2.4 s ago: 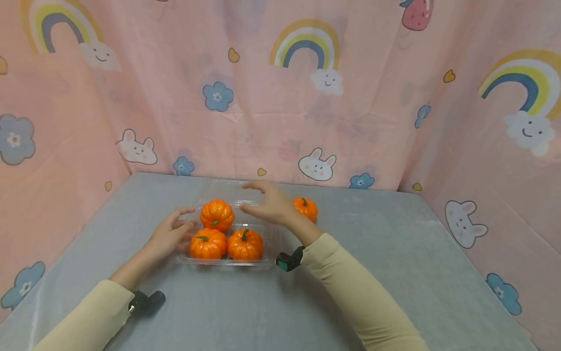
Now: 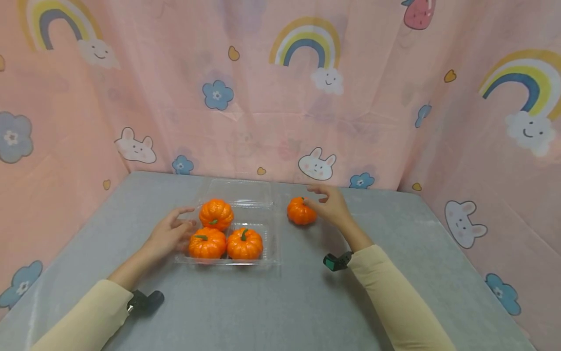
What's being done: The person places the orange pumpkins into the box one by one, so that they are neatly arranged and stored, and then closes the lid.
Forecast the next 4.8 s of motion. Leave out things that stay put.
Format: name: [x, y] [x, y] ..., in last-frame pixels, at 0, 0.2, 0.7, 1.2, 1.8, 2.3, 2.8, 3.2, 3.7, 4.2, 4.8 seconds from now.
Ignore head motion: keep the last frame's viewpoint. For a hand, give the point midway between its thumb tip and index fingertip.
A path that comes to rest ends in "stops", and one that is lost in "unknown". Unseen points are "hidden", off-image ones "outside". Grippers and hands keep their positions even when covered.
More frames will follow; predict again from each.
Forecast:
small orange pumpkin: [302, 211] [302, 211] [302, 211] [302, 211] [301, 211] [300, 211] [299, 209] [296, 204] [292, 200] [284, 197] [268, 201]
right hand: [313, 194] [315, 197] [316, 202] [317, 204] [315, 204] [314, 204] [313, 201] [311, 198] [306, 194] [298, 191] [282, 196]

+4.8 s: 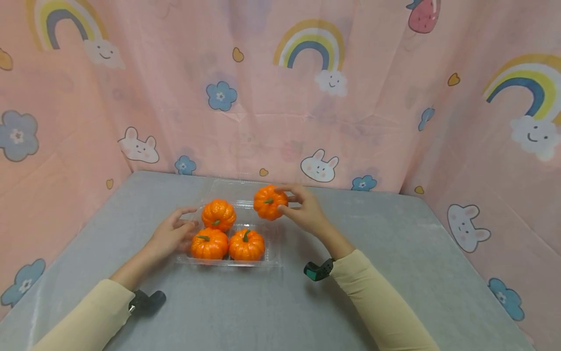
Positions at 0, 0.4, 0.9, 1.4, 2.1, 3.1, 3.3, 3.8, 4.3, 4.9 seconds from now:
small orange pumpkin: [271, 203] [262, 207] [258, 212] [257, 213] [257, 215] stops
right hand: [284, 198] [276, 204] [272, 209] [270, 211] [267, 213] [269, 216] [269, 215] [271, 207] [285, 197] [286, 202]

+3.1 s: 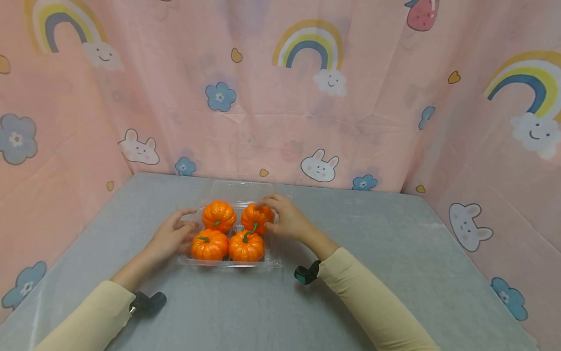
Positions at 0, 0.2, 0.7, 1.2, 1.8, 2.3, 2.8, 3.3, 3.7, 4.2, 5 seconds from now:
clear plastic box lid: [238, 194] [238, 194] [238, 194] [238, 194] [238, 194] [238, 194] [239, 193] [239, 188] [240, 177] [240, 171] [239, 177]
right hand: [269, 216] [269, 216] [271, 207] [285, 197] [286, 203] [286, 204] [286, 203] [286, 203] [285, 202] [286, 203] [287, 207]

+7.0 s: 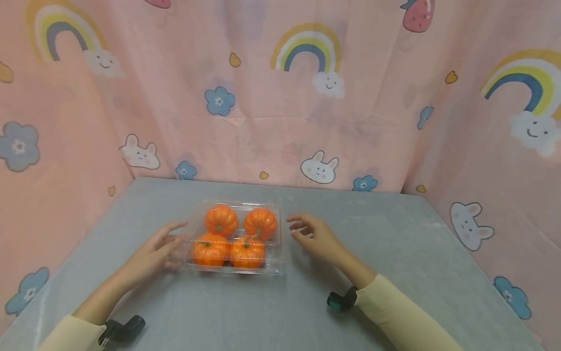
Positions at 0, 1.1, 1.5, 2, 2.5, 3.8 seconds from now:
left hand: [194, 230] [193, 245] stops
right hand: [296, 226] [290, 255] [289, 258] stops

